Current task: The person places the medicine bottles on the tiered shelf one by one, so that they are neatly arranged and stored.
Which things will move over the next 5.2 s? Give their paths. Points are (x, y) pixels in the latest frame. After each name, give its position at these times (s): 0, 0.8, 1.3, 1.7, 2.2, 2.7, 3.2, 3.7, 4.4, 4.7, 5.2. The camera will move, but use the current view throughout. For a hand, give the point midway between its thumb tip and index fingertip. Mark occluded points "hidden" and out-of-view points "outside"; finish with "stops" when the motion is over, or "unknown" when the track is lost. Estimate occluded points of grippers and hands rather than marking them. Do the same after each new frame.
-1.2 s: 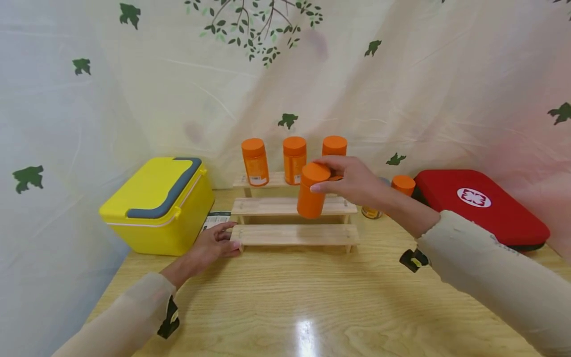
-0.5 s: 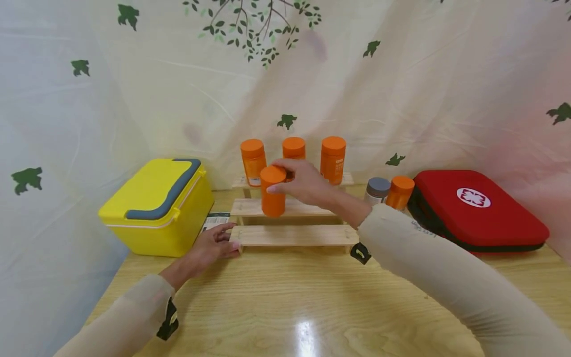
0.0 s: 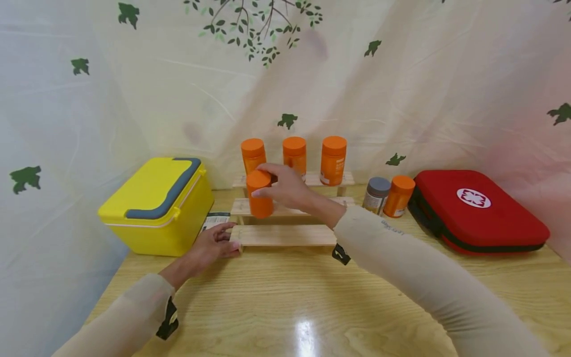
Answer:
right hand: (255, 183) (250, 179) (251, 179) (254, 178) (265, 176) (330, 184) (400, 183) (421, 168) (405, 178) (403, 181) (399, 186)

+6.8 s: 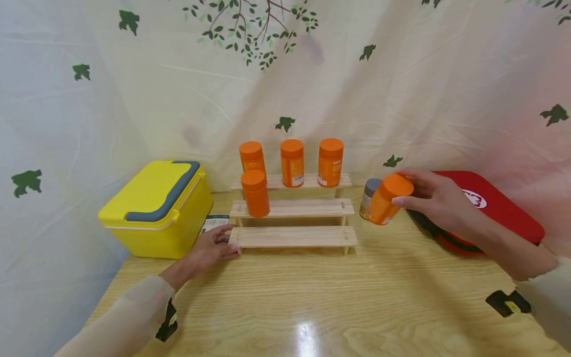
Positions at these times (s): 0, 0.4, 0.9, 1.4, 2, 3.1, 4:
orange medicine bottle: (390, 198) (341, 202) (310, 194) (297, 196) stops
right hand: (391, 188) (344, 192) (310, 183) (296, 184) (294, 182) (298, 181) (383, 191)

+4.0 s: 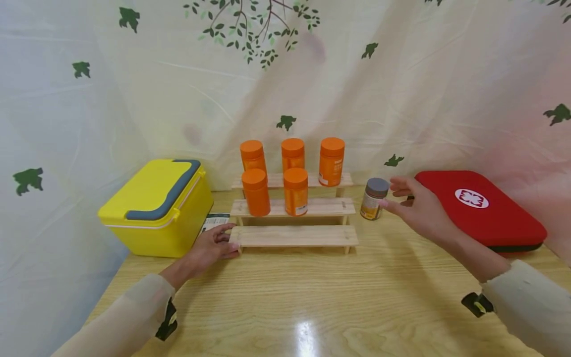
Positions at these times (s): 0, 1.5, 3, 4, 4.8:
gray-capped medicine bottle: (374, 198) (373, 199) (385, 203) (358, 191) (333, 191)
right hand: (384, 190) (377, 186) (386, 191) (359, 179) (332, 180)

